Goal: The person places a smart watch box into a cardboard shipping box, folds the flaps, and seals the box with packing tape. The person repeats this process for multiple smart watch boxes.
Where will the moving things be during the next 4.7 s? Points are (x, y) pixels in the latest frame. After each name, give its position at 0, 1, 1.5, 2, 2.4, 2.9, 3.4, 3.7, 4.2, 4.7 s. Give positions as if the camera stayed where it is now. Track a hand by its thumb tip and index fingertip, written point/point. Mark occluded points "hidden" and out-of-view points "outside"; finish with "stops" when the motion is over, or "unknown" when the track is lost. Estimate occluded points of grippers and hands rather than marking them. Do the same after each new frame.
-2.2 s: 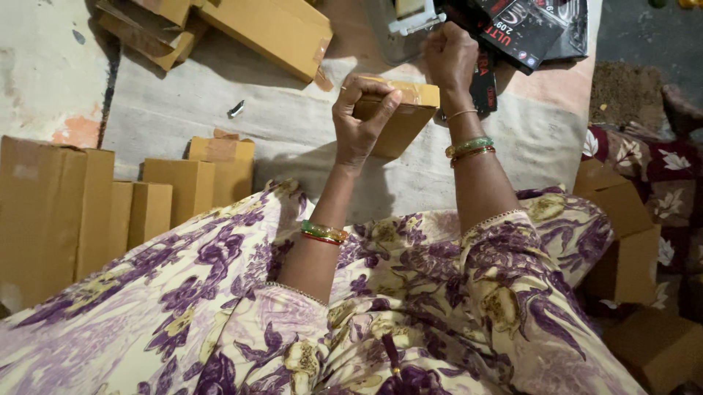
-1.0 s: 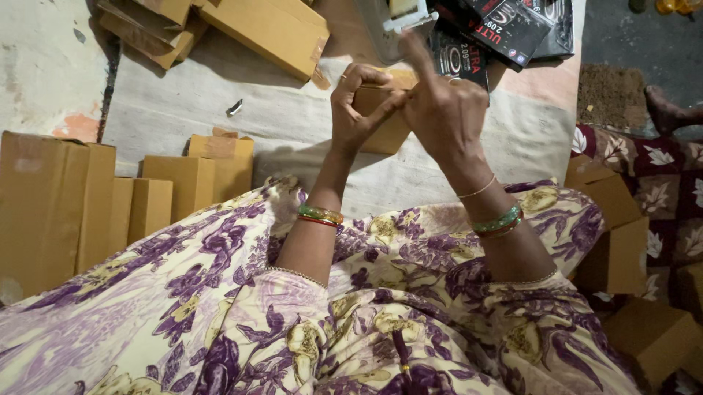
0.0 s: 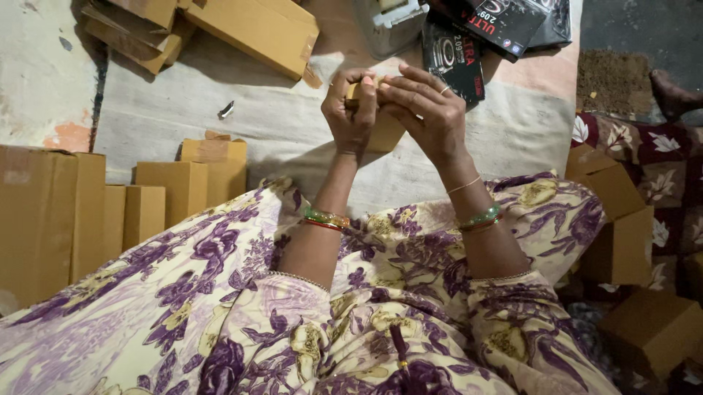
brown cardboard shipping box: (381, 116) (363, 123) (357, 127) (363, 127) (356, 127) (367, 119) (368, 115) (365, 117) stops
left hand: (366, 79)/(369, 76) (323, 107)/(322, 101) (319, 116)/(312, 103) (298, 111)/(307, 107) (318, 114)/(312, 111) (329, 103)/(322, 92) (309, 113)/(305, 97) (310, 109)/(311, 115) (318, 113)/(303, 108) (333, 113)/(310, 94)
right hand: (384, 101)/(385, 88) (417, 122)/(420, 115) (405, 129)/(407, 133) (321, 147)/(328, 109) (354, 129)/(380, 91) (403, 119)/(424, 89) (413, 142)/(412, 109) (374, 138)/(386, 105) (324, 147)/(336, 100) (375, 126)/(413, 89)

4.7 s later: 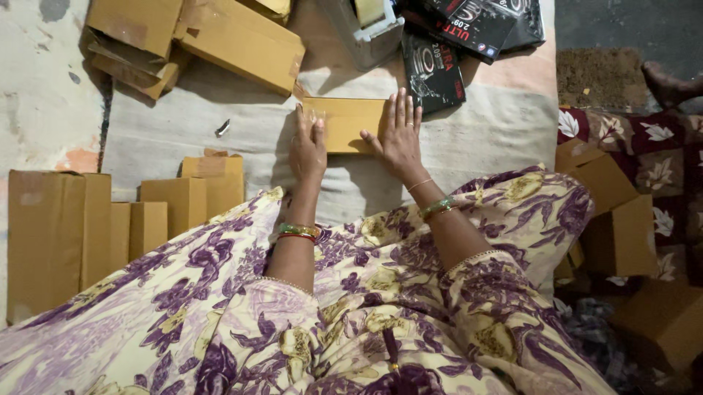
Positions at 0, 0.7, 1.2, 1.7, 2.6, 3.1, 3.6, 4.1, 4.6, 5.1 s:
brown cardboard shipping box: (351, 125) (357, 126) (356, 126) (446, 85) (665, 210) stops
brown cardboard shipping box: (242, 43) (242, 43) (242, 43) (242, 43) (242, 43) (242, 43) (242, 43) (242, 43) (242, 43) (291, 49)
black smart watch box: (434, 69) (434, 69) (434, 69) (434, 69) (434, 69) (427, 59) (392, 93) (391, 87) (396, 125) (408, 112)
left hand: (320, 119)/(297, 102) (311, 124)/(305, 112) (310, 123)/(303, 111) (325, 95)/(320, 80) (271, 98)/(257, 101) (281, 102)/(281, 101) (351, 101)/(356, 101) (374, 109)/(370, 94) (246, 60)/(218, 77) (301, 65)/(261, 41)
right hand: (362, 129)/(396, 91) (330, 140)/(336, 103) (394, 123)/(421, 99) (493, 112)/(490, 106) (585, 96)/(582, 97) (408, 106)/(455, 52) (442, 116)/(400, 119) (442, 113)/(392, 111) (417, 163)/(440, 120) (441, 123)/(449, 118)

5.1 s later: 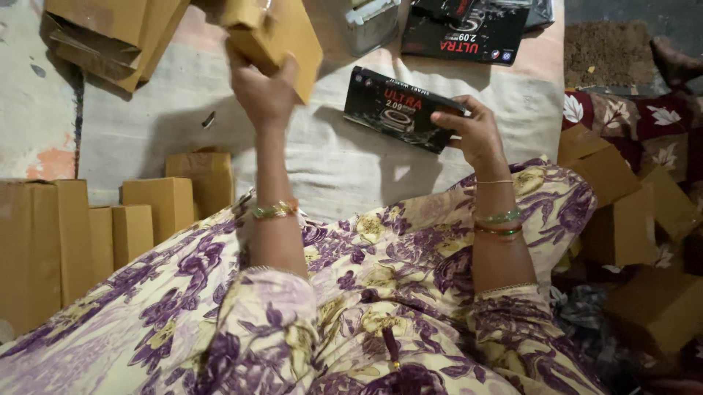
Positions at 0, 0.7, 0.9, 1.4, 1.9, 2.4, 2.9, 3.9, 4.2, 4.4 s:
brown cardboard shipping box: (275, 44) (354, 117) (357, 112) (353, 116) (359, 124) (368, 128) (369, 130) (352, 115) (359, 113) (362, 114)
black smart watch box: (402, 109) (445, 100) (446, 95) (521, 67) (463, 63) (449, 71) (454, 83) (358, 94) (366, 88) hidden
left hand: (287, 60)/(244, 35) (353, 94)/(335, 45) (353, 71)/(347, 55) (322, 55)/(326, 64) (366, 93)/(348, 70) (352, 80)/(366, 78) (358, 89)/(384, 67) (312, 64)/(341, 55) (343, 75)/(346, 45) (340, 71)/(338, 46)
right hand: (437, 117)/(445, 110) (464, 94)/(479, 81) (457, 102)/(485, 73) (565, 107)/(620, 68) (511, 89)/(557, 40) (491, 90)/(528, 46) (501, 96)/(528, 55) (401, 92)/(406, 65) (393, 87)/(414, 53) (395, 95)/(394, 66)

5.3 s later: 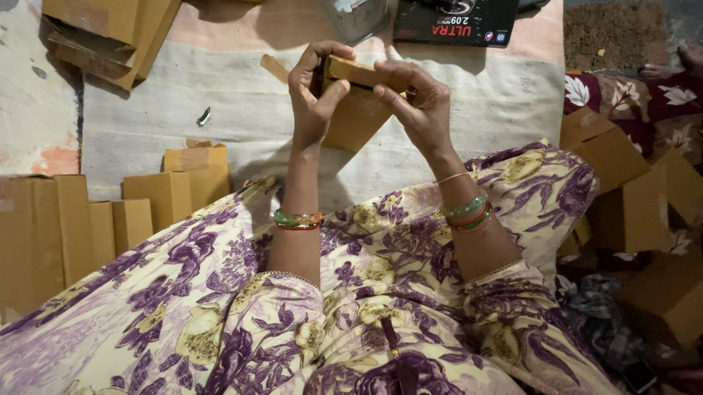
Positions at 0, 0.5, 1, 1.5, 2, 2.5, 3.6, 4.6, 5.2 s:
brown cardboard shipping box: (361, 105) (358, 107) (352, 106) (350, 100) (347, 99) (346, 92) (295, 81) (288, 74) (282, 80)
black smart watch box: (455, 19) (455, 19) (455, 19) (455, 19) (442, 6) (460, 10) stops
grey tape dispenser: (356, 14) (356, 14) (356, 14) (356, 14) (356, 14) outside (331, 6) stops
strip of clear packing tape: hidden hidden hidden hidden hidden hidden hidden (394, 0) (282, 72)
left hand: (345, 84)/(346, 56) (345, 79)/(345, 64) (348, 68)/(338, 63) (339, 72)/(328, 66) (335, 72)/(322, 65) (334, 69)/(322, 60) (260, 71)/(256, 64) (255, 55)/(262, 59) (238, 58)/(261, 59)
right hand: (379, 90)/(381, 67) (383, 88)/(377, 67) (366, 103)/(364, 73) (399, 3)/(406, 3) outside (349, 10)/outside (335, 1)/(344, 11) (377, 37)/(379, 38) (291, 69)/(291, 63)

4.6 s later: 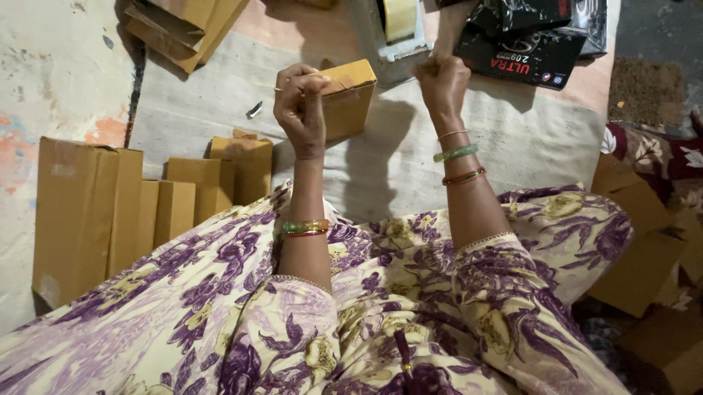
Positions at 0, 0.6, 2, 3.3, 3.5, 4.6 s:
brown cardboard shipping box: (346, 100) (338, 114) (338, 120) (372, 140) stops
strip of clear packing tape: (448, 35) (343, 100) hidden hidden hidden hidden
left hand: (318, 79)/(322, 82) (302, 80)/(321, 82) (316, 82)/(307, 83) (326, 126)/(320, 120) (328, 126)/(320, 120) (312, 101)/(318, 117)
right hand: (424, 67)/(426, 68) (353, 98)/(354, 93) (344, 102)/(337, 80) (403, 142)/(428, 120) (392, 144)/(427, 121) (407, 128)/(437, 109)

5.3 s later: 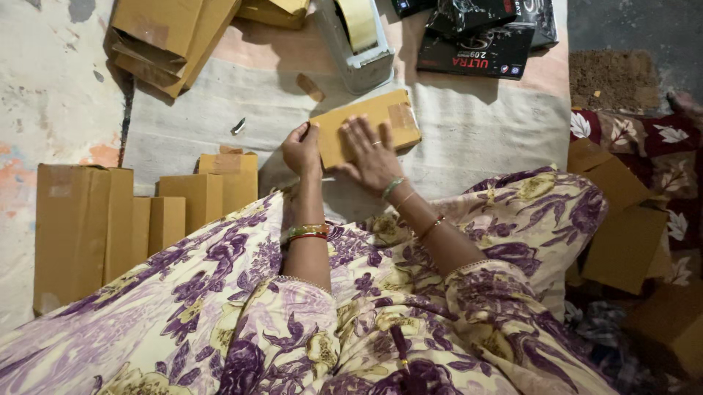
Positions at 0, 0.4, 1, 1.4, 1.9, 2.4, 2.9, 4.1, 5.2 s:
brown cardboard shipping box: (365, 128) (360, 130) (379, 148) (652, 119) (699, 247) stops
black smart watch box: (475, 50) (475, 50) (475, 50) (475, 50) (475, 50) (469, 56) (401, 137) (390, 139) (378, 142)
left hand: (314, 124)/(307, 123) (317, 123)/(308, 124) (321, 120)/(322, 127) (329, 124)/(332, 128) (338, 123)/(341, 124) (340, 130)/(343, 131) (354, 122)/(360, 133) (374, 142)/(377, 141) (364, 130)/(370, 123)
right hand: (341, 163)/(349, 125) (360, 138)/(383, 99) (412, 127)/(420, 113) (607, 133)/(619, 121) (642, 126)/(661, 117) (503, 72)/(526, 69) (401, 179)/(393, 183) (388, 175)/(397, 136) (406, 162)/(385, 142)

